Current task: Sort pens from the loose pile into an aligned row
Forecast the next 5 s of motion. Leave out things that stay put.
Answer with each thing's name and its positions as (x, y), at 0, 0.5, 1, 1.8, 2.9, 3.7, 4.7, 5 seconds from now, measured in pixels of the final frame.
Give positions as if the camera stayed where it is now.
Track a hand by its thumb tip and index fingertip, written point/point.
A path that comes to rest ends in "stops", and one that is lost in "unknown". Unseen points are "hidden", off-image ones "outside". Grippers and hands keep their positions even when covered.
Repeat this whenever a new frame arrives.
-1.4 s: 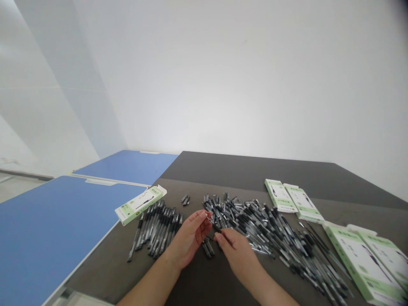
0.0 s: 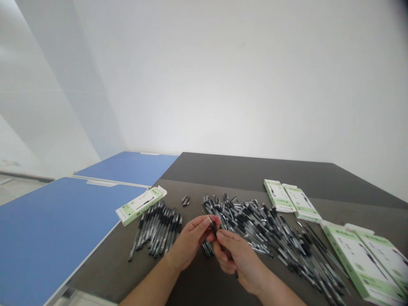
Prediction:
black gel pen: (221, 238) (220, 234) (218, 233) (219, 231) (224, 231) (221, 231) (214, 238) (203, 235)
clear pen cap with black clip: hidden hidden hidden hidden hidden (196, 218) (202, 229) (197, 227)
left hand: (210, 220)/(217, 222) (210, 219)/(216, 221) (210, 220)/(216, 222) (210, 218)/(216, 220) (209, 229)/(215, 229) (198, 220)/(200, 218) (194, 233)/(197, 217) (167, 252)/(172, 239)
right hand: (218, 234)/(213, 243) (211, 237)/(214, 234) (213, 234)/(214, 242) (213, 234)/(215, 236) (225, 221)/(221, 230) (220, 233)/(219, 243) (213, 242)/(210, 251) (209, 244)/(201, 241)

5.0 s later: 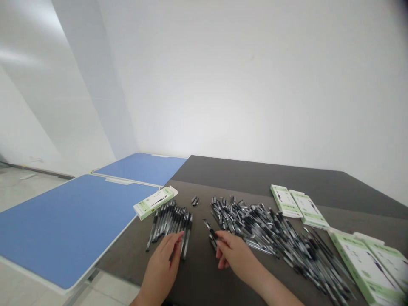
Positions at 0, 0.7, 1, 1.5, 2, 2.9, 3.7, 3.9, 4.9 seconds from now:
black gel pen: (213, 232) (190, 241) stops
black gel pen: hidden hidden hidden hidden (250, 211) (255, 214) (244, 236) (238, 236) (225, 232)
clear pen cap with black clip: (207, 224) (194, 221) (195, 221) (195, 221) (195, 221) hidden hidden hidden hidden
left hand: (181, 244)/(184, 233) (177, 247)/(181, 239) (177, 249)/(181, 240) (177, 248)/(182, 240) (182, 243)/(186, 234) (209, 219)/(211, 219) (207, 213)/(210, 214) (216, 221)/(219, 222) (194, 201)/(195, 202)
right hand: (218, 241)/(210, 238) (196, 230)/(197, 229) (248, 221)/(247, 227) (258, 237)/(258, 244) (248, 222)/(249, 229) (250, 220)/(253, 230) (244, 230)/(240, 235) (234, 235)/(230, 242) (231, 247)/(231, 254)

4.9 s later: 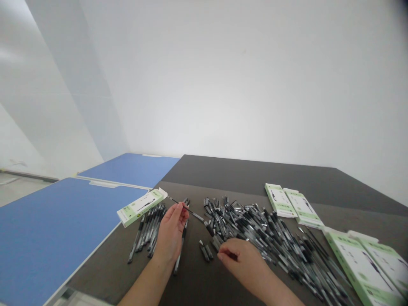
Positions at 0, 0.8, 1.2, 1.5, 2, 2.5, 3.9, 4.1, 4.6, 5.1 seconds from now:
thin ink refill: (188, 210) (188, 211) (188, 212) (188, 212) (188, 211) (197, 218) hidden hidden hidden hidden
silver pen tip: hidden hidden hidden hidden hidden hidden (205, 212) (203, 216) (208, 222) hidden
left hand: (182, 206)/(184, 206) (185, 208)/(187, 209) (185, 208)/(187, 209) (185, 208)/(186, 209) (185, 208)/(186, 209) (196, 214)/(198, 213) (202, 214)/(202, 211) (200, 215)/(201, 214) (207, 221)/(208, 219) (208, 222)/(211, 220)
right hand: (222, 254)/(222, 262) (222, 253)/(223, 262) (224, 252)/(223, 260) (224, 252)/(223, 258) (223, 252)/(223, 260) (223, 251)/(221, 258) (224, 243)/(221, 246) (224, 247)/(221, 251) (222, 240)/(216, 246) (222, 241)/(223, 234)

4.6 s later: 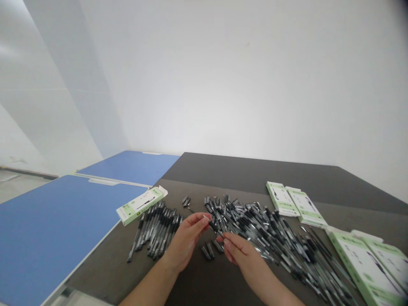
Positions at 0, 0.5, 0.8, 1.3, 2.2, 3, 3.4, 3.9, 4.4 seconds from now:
black gel pen: (221, 235) (224, 235) (224, 236) (222, 235) (233, 239) (221, 246) (220, 246) (212, 237) (183, 241)
silver pen tip: (209, 221) hidden hidden hidden hidden (203, 234) hidden hidden hidden
clear pen cap with black clip: (206, 253) (206, 253) (206, 253) (206, 253) hidden (197, 228) (203, 232) (204, 222) (186, 226)
left hand: (209, 221)/(209, 218) (209, 221)/(212, 219) (209, 221)/(213, 219) (211, 223)/(215, 222) (206, 261)/(209, 261) (191, 225)/(194, 221) (205, 233)/(204, 228) (171, 248)/(174, 235) (166, 260)/(172, 249)
right hand: (223, 240)/(217, 245) (223, 241)/(224, 234) (224, 240)/(222, 234) (224, 238)/(221, 245) (230, 231)/(224, 237) (222, 250)/(215, 249) (221, 248)/(215, 250) (221, 247)/(213, 241) (190, 244)/(191, 234)

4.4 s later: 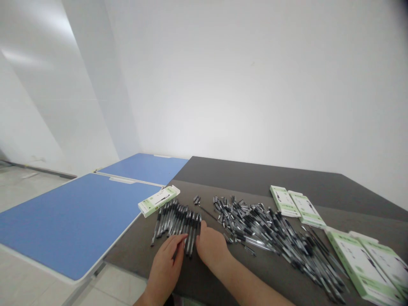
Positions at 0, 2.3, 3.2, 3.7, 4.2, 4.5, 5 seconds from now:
black gel pen: hidden (209, 210) (227, 229) (225, 236) (228, 236) stops
thin ink refill: (209, 214) hidden (197, 212) (200, 214) (202, 215) stops
left hand: (184, 245)/(187, 237) (197, 214)/(200, 210) (194, 209)/(194, 209) (198, 211)/(199, 212) stops
right hand: (202, 235)/(202, 227) (212, 216)/(212, 216) (228, 227)/(224, 238) (224, 235)/(224, 246) (224, 235)/(222, 243) (225, 235)/(222, 241) (226, 234)/(223, 239)

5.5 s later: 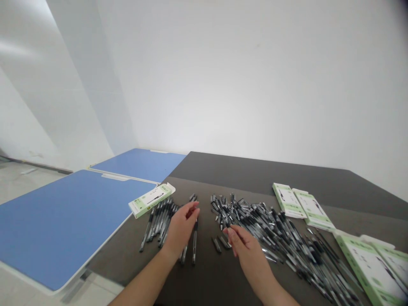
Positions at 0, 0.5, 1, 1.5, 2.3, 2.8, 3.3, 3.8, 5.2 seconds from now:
black gel pen: (229, 229) (233, 229) (232, 229) (228, 227) (228, 233) (226, 235) (226, 234) (228, 243) (230, 229)
silver pen tip: hidden hidden hidden (208, 207) (218, 219) (219, 223) (219, 221) hidden hidden
left hand: (199, 210)/(200, 204) (197, 201)/(196, 203) (200, 202)/(200, 205) (208, 206)/(209, 205) (217, 218)/(217, 220) (220, 222)/(224, 222) (220, 221)/(225, 223) (218, 221)/(226, 224) (194, 200)/(193, 204)
right hand: (229, 229)/(223, 233) (231, 225)/(225, 232) (230, 226)/(225, 233) (228, 228)/(223, 233) (225, 233)/(220, 234) (224, 231)/(220, 236) (220, 235)/(220, 235) (224, 231)/(217, 239) (228, 228)/(223, 233)

